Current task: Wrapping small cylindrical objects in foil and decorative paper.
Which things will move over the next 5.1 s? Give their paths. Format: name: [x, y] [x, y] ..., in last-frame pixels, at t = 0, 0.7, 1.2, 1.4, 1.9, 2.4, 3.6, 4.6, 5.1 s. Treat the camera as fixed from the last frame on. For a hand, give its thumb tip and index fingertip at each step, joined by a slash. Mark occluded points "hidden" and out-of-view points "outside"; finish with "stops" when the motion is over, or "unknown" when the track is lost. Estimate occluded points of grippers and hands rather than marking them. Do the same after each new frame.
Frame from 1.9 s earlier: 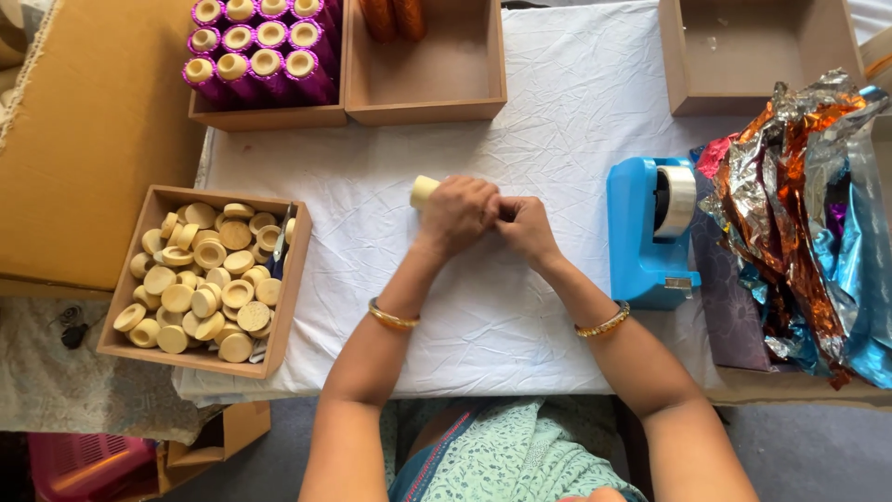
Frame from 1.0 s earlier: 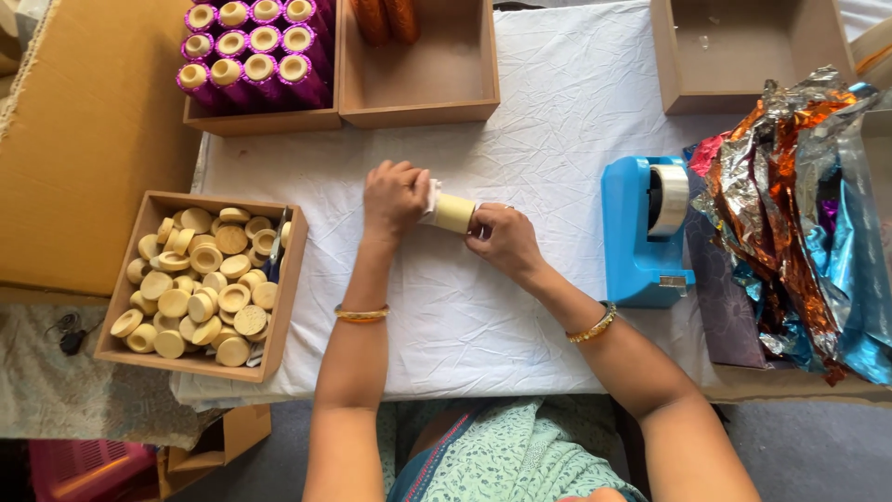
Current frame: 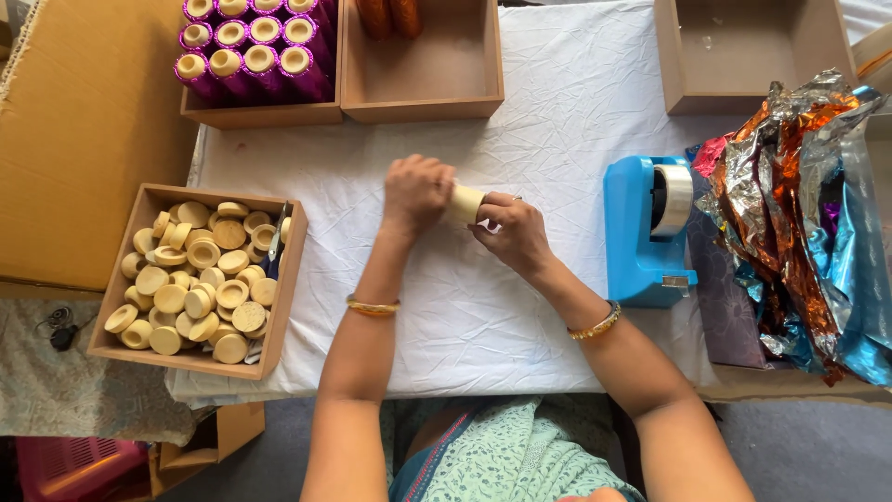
left hand: [454, 171]/[447, 183] [444, 171]/[437, 184] [460, 177]/[456, 186] [441, 170]/[454, 164] [455, 173]/[452, 178] [455, 173]/[451, 178] [473, 177]/[471, 172] [499, 188]/[494, 179] [503, 193]/[492, 196]
right hand: [472, 226]/[473, 219] [467, 229]/[472, 222] [467, 229]/[471, 224] [473, 227]/[476, 215] [474, 220]/[480, 212] [475, 219]/[481, 213] [481, 209]/[487, 207] [493, 206]/[496, 208] [494, 214]/[492, 218]

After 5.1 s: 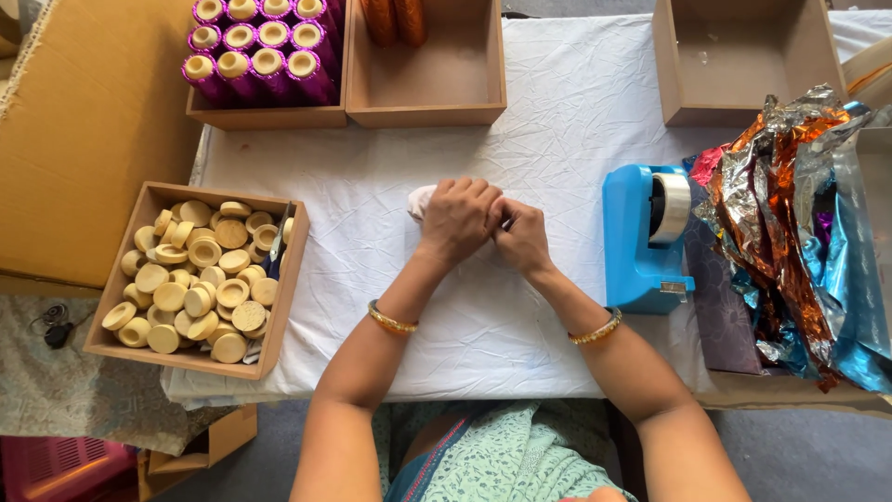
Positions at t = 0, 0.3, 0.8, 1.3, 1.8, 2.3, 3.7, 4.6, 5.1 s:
cream cardboard tube: [459, 206] [452, 201] [472, 184] [472, 184] [472, 184] [472, 184] [472, 184] [470, 192] [456, 208]
small white cloth: [425, 202] [432, 192] [444, 189] [477, 229] [483, 233] [505, 180] [488, 208] [495, 196] [447, 196]
left hand: [502, 199]/[490, 202] [441, 165]/[443, 178] [371, 149]/[426, 135] [468, 185]/[495, 159] [467, 185]/[478, 153] [490, 193]/[474, 162] [480, 203]/[473, 194] [512, 219]/[512, 183] [462, 186]/[451, 196]
right hand: [492, 220]/[490, 224] [475, 218]/[482, 216] [487, 206]/[513, 164] [487, 208]/[497, 208] [493, 203]/[503, 181] [522, 182]/[544, 157] [501, 199]/[515, 166] [505, 210]/[514, 168] [471, 232]/[484, 182]

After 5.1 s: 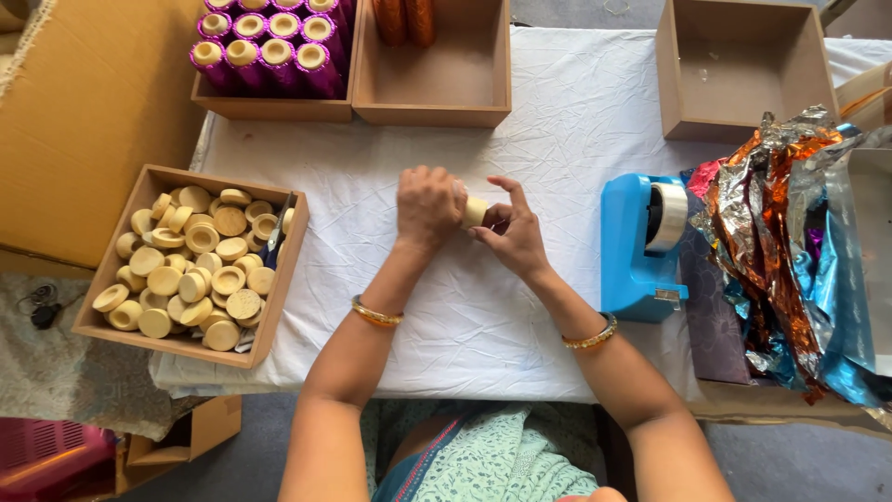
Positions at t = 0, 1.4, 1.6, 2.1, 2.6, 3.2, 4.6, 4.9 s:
small white cloth: [450, 194] [438, 199] [431, 191] [432, 200] [434, 197] [422, 187] [423, 190] [427, 196]
left hand: [466, 184]/[454, 194] [497, 206]/[488, 207] [477, 193]/[464, 198] [491, 200]/[485, 201] [485, 200]/[477, 200] [462, 184]/[456, 191] [468, 184]/[460, 191] [488, 201]/[479, 203]
right hand: [472, 230]/[488, 182] [484, 229]/[501, 203] [475, 230]/[490, 195] [483, 221]/[502, 203] [491, 217]/[515, 186] [481, 224]/[506, 188] [486, 223]/[503, 188] [477, 230]/[496, 205]

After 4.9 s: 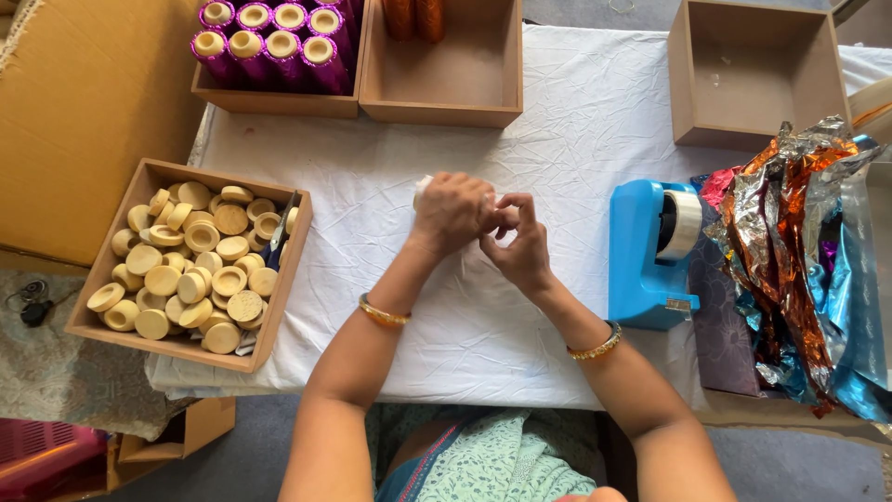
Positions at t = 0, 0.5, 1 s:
left hand: [493, 199]/[484, 202] [487, 196]/[480, 198] [465, 176]/[458, 187]

